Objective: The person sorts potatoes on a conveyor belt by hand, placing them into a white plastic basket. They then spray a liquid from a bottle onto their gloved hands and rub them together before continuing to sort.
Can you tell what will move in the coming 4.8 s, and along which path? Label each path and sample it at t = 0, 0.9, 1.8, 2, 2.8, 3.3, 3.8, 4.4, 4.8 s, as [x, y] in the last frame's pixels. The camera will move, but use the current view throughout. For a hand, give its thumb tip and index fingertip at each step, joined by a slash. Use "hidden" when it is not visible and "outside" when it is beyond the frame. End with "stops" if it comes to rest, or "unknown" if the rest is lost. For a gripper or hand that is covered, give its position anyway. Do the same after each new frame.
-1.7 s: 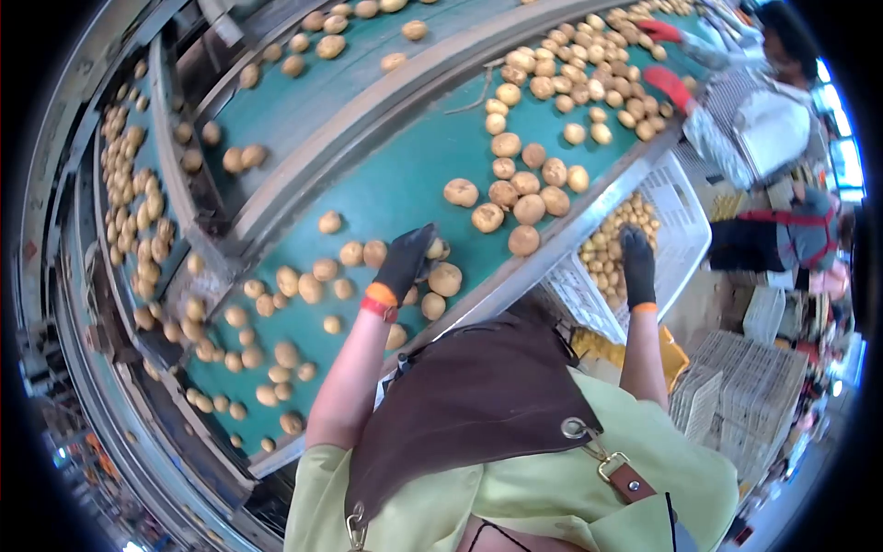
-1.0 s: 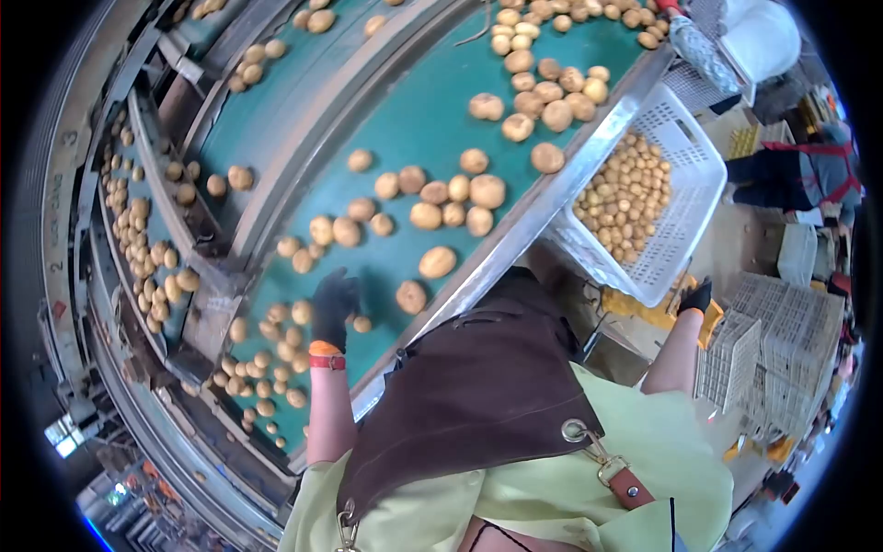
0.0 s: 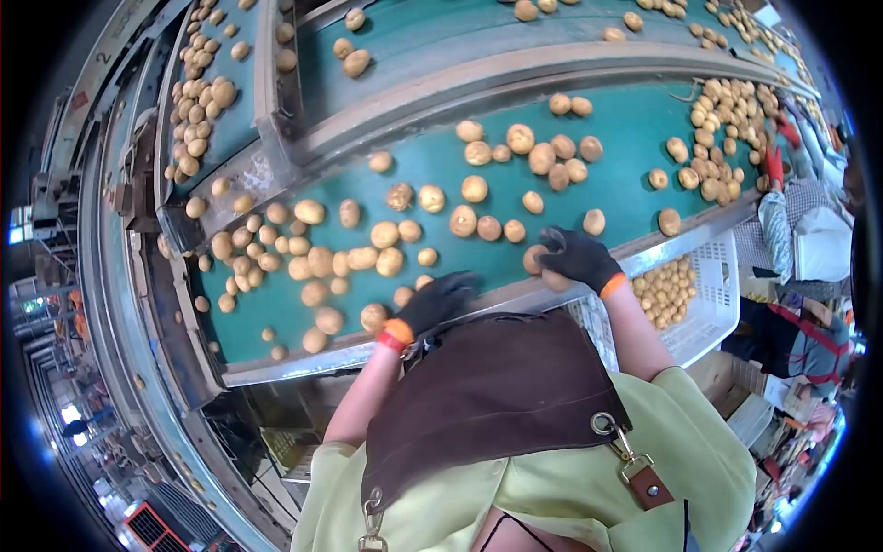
large round potato: [538, 259] [447, 141] hidden hidden hidden hidden hidden hidden hidden
small brown potato: hidden hidden hidden hidden hidden [481, 143] [425, 163] [589, 348] hidden
left hand: [467, 293]/[475, 277] [427, 128]/[444, 118] [398, 246]/[393, 226] [439, 274]/[448, 255] [465, 155]/[476, 146] [483, 131]/[489, 137] [410, 165]/[422, 144] [478, 267]/[493, 255] [446, 277]/[446, 252]
right hand: [543, 263]/[549, 238] [470, 136]/[462, 125] [479, 191]/[481, 174] [493, 192]/[497, 177] [536, 187]/[540, 179] [553, 173]/[566, 159] [456, 168]/[445, 154] [580, 351]/[588, 345] [606, 295]/[613, 286]

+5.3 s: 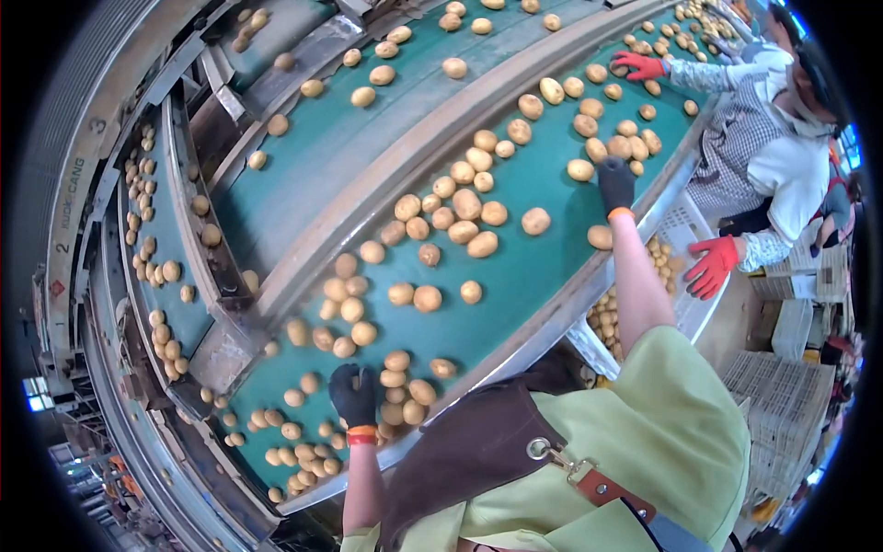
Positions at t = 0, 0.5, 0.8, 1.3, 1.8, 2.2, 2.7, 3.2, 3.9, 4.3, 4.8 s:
handful of small potatoes: hidden hidden hidden [440, 224] [409, 297] [426, 272] [547, 348] hidden hidden hidden hidden
left hand: [372, 370]/[363, 371] [476, 228]/[478, 204] [495, 187]/[501, 171] [440, 231]/[428, 222] [385, 297]/[390, 288] [410, 299]/[400, 272] [527, 365]/[535, 338] [554, 369]/[557, 338] [433, 398]/[426, 379] [364, 385]/[350, 370] [423, 315]/[418, 291]
right hand: [602, 163]/[602, 163] [492, 168]/[502, 148] [495, 155]/[509, 129] [443, 221]/[448, 197] [412, 284]/[405, 270] [440, 272]/[431, 249] [544, 366]/[562, 325] [660, 347]/[652, 335] [446, 282]/[438, 259] [506, 156]/[511, 140] [477, 180]/[488, 166]

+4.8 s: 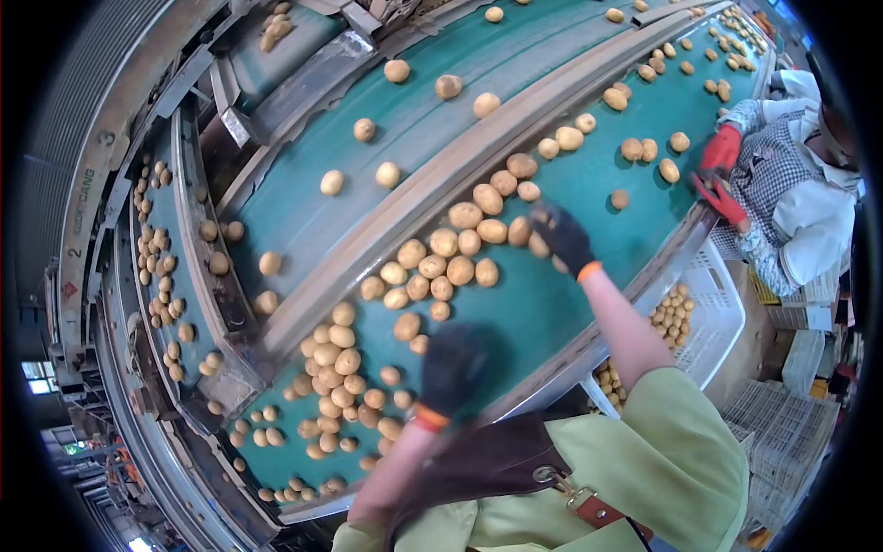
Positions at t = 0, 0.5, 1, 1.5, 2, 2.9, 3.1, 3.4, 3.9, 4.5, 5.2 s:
oval yellow potato: hidden hidden hidden hidden hidden [379, 248] [345, 36] [345, 36] [345, 36] hidden hidden
left hand: [474, 358]/[472, 337] [423, 410]/[409, 389] [404, 420]/[384, 405] [458, 405]/[457, 390] [376, 427]/[359, 416] [323, 400]/[311, 392] [330, 394]/[315, 385] [466, 371]/[463, 347] [348, 392]/[338, 380] [425, 347]/[417, 313] [420, 328]/[411, 293]
right hand: [531, 221]/[541, 204] [491, 201]/[494, 178] [495, 243]/[509, 218] [460, 325]/[450, 320] [467, 213]/[472, 194] [427, 251]/[420, 239] [427, 182]/[426, 176] [429, 276]/[428, 268] [509, 115]/[512, 103] [518, 165]/[520, 141] [473, 170]/[468, 154]

